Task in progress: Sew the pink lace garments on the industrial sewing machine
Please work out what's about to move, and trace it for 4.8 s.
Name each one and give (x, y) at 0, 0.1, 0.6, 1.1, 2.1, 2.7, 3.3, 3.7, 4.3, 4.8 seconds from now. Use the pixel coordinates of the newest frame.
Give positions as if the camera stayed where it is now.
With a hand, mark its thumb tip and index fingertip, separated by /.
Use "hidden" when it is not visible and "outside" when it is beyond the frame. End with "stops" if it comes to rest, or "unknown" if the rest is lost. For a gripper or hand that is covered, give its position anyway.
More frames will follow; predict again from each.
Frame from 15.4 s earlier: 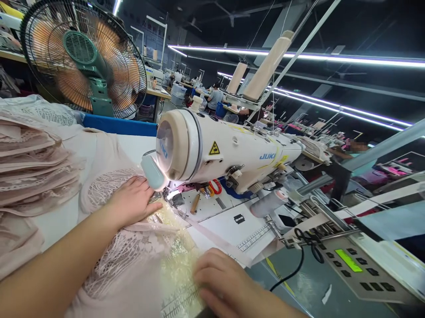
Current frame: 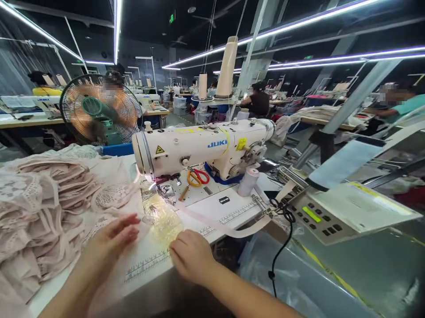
round sewing machine end cover: (137, 153) (137, 153) (137, 153) (137, 153) (137, 153) (133, 159) (124, 130) (107, 133) stops
left hand: (136, 224)/(132, 216) (149, 204)/(143, 196) (165, 187)/(154, 192) (150, 192)/(144, 195) (120, 219)/(118, 222) (146, 265)/(149, 259) (149, 258)/(151, 253) (151, 261)/(151, 256) stops
right hand: (173, 250)/(173, 252) (174, 249)/(175, 252) (174, 249)/(179, 252) (175, 249)/(178, 252) (166, 234)/(164, 236) (142, 177)/(127, 145) (126, 124)/(119, 108) (136, 156)/(138, 164) (122, 167)/(132, 170) (115, 169)/(121, 173)

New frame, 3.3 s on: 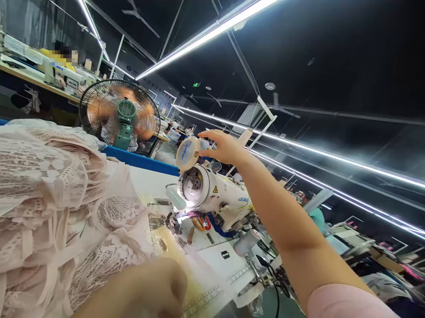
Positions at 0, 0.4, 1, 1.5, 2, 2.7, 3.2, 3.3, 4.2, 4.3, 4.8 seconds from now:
left hand: outside/(176, 312) outside/(175, 317) outside/(176, 315) outside/(177, 315) outside stops
right hand: (198, 151)/(195, 136) (190, 181)/(189, 189) (180, 187)/(184, 193) (195, 191)/(193, 197) (181, 172)/(175, 173) (188, 174)/(181, 175) (182, 173)/(183, 174) (179, 177)/(180, 176) (178, 174)/(181, 178) (178, 175)/(180, 178) (182, 181)/(181, 180)

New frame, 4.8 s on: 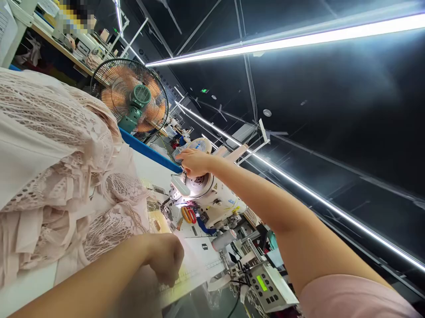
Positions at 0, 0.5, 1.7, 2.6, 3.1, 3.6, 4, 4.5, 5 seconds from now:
round sewing machine end cover: (201, 148) (201, 148) (201, 148) (209, 166) (202, 175) stops
left hand: (170, 287)/(172, 278) (170, 289)/(171, 278) (170, 288)/(171, 278) (188, 288)/(185, 282) unknown

